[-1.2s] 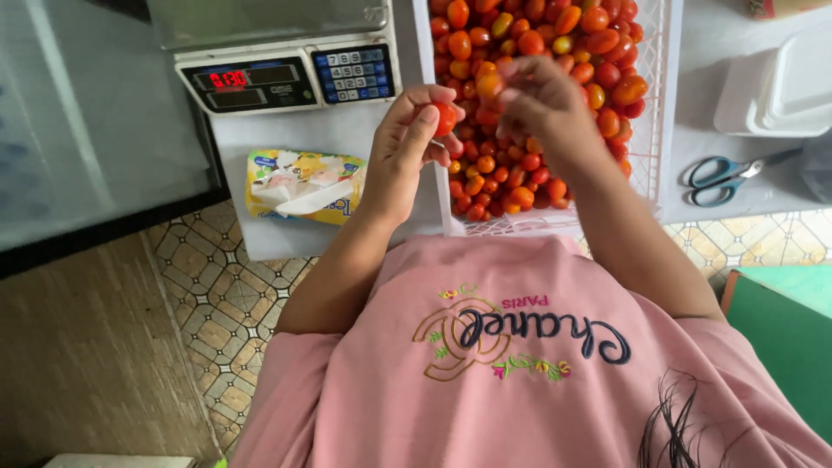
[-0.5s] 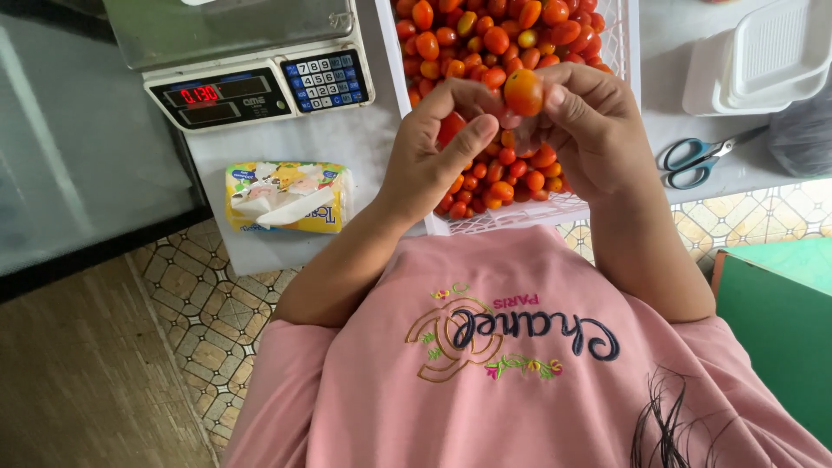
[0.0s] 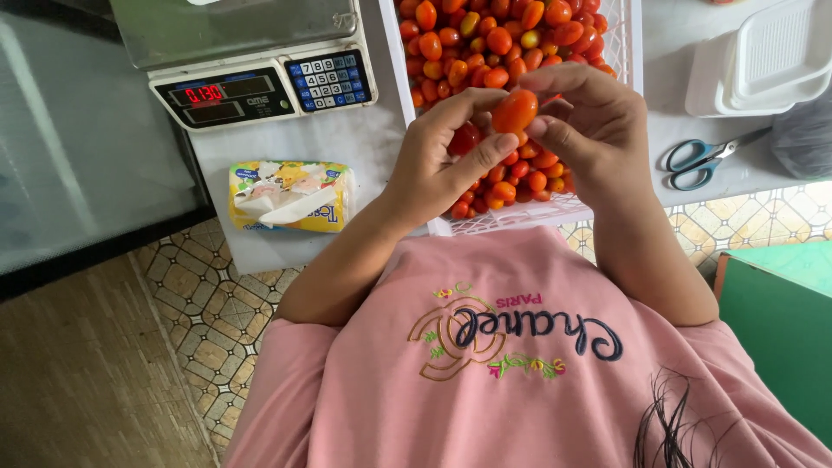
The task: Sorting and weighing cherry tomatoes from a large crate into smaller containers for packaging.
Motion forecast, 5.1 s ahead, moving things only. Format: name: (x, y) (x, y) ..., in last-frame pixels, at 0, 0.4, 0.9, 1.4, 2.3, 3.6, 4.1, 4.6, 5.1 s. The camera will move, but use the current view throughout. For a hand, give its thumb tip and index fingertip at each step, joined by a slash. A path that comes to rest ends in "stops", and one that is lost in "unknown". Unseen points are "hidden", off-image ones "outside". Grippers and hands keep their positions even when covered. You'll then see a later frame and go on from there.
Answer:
small red cherry tomato: (463, 139) (449, 134) (391, 128) (392, 146) (362, 151) (359, 156) (364, 164) (390, 155) (423, 144)
orange cherry tomato: (515, 112) (494, 103) (394, 93) (400, 128) (369, 132) (364, 138) (365, 143) (397, 141) (441, 139)
large red cherry tomato: hidden hidden hidden hidden hidden hidden hidden (498, 87) (525, 102)
left hand: (513, 143)/(517, 109) (495, 138)/(505, 117) (389, 107)/(425, 90) (393, 115)/(415, 112) (363, 124)/(381, 119) (359, 129)/(374, 124) (349, 117)/(386, 128) (419, 144)/(421, 142) (481, 138)/(480, 91)
right hand: (531, 125)/(528, 87) (503, 121)/(505, 87) (460, 114)/(450, 108) (468, 130)/(454, 120) (448, 102)/(446, 105) (509, 27)/(484, 26) (471, 125)/(457, 116) (501, 113)/(510, 62) (550, 98)/(535, 107)

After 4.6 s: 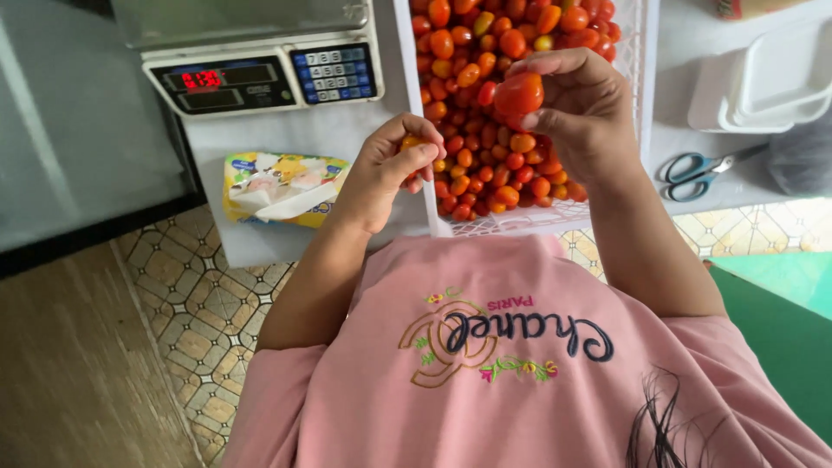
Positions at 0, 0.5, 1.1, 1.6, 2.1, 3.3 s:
small red cherry tomato: (405, 159) (443, 151) hidden hidden hidden hidden
orange cherry tomato: (411, 144) (461, 146) (482, 148) (475, 162) (472, 165) (328, 125)
large red cherry tomato: (519, 95) (549, 113) (536, 128) (541, 132) (547, 133) outside
left hand: (434, 149)/(436, 146) (503, 148)/(505, 99) (542, 154)/(525, 103) (535, 159)/(526, 101) (530, 165)/(525, 114) (344, 104)/(361, 124)
right hand: (520, 121)/(533, 70) (576, 112)/(557, 118) (551, 128)/(526, 137) (571, 112)/(512, 146) (572, 105)/(508, 154) (349, 4)/outside

